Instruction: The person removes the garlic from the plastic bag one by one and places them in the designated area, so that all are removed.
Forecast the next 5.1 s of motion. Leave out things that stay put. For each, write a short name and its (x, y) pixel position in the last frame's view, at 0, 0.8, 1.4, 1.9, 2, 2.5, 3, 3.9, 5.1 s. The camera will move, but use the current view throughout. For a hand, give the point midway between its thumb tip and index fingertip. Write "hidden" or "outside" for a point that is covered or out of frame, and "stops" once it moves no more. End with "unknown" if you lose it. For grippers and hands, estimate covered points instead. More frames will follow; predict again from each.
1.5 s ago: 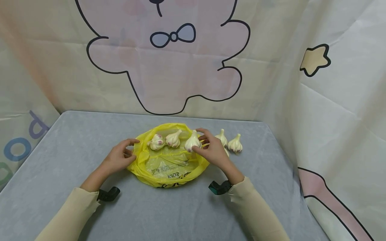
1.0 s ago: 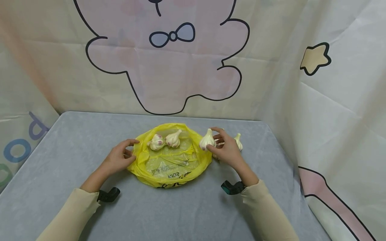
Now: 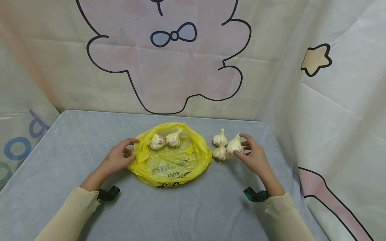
white garlic bulb: (235, 147) (237, 156) stops
right hand: (239, 143) (240, 153) (241, 153) (241, 152) (242, 152) (240, 146) (227, 139) (197, 131) (179, 132)

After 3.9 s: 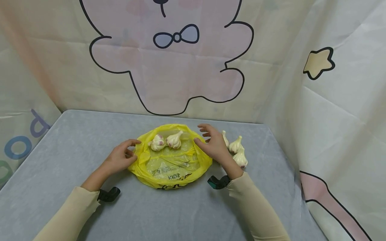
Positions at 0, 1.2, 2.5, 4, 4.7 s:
white garlic bulb: (174, 141) (173, 140) (174, 140) (189, 141) (208, 147)
right hand: (198, 133) (180, 134) (177, 136) (193, 138) (212, 144)

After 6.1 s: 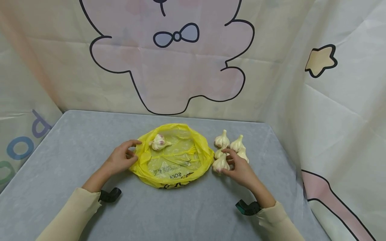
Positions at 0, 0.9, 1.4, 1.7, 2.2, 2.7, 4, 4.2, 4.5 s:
right hand: (224, 161) (222, 162) (225, 157) (219, 152) (204, 146) (189, 141) (163, 139) stops

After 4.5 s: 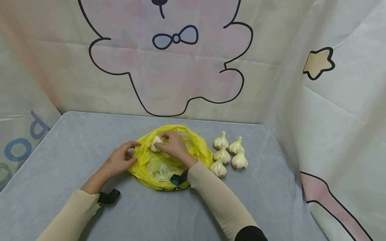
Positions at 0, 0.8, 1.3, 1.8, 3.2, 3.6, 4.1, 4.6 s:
purple-streaked garlic bulb: (157, 144) (158, 145) (162, 144) (171, 147) (224, 155) (239, 160) (237, 168) (234, 171)
right hand: (159, 142) (160, 143) (164, 142) (173, 145) (226, 154) (241, 161) (238, 170) (235, 173)

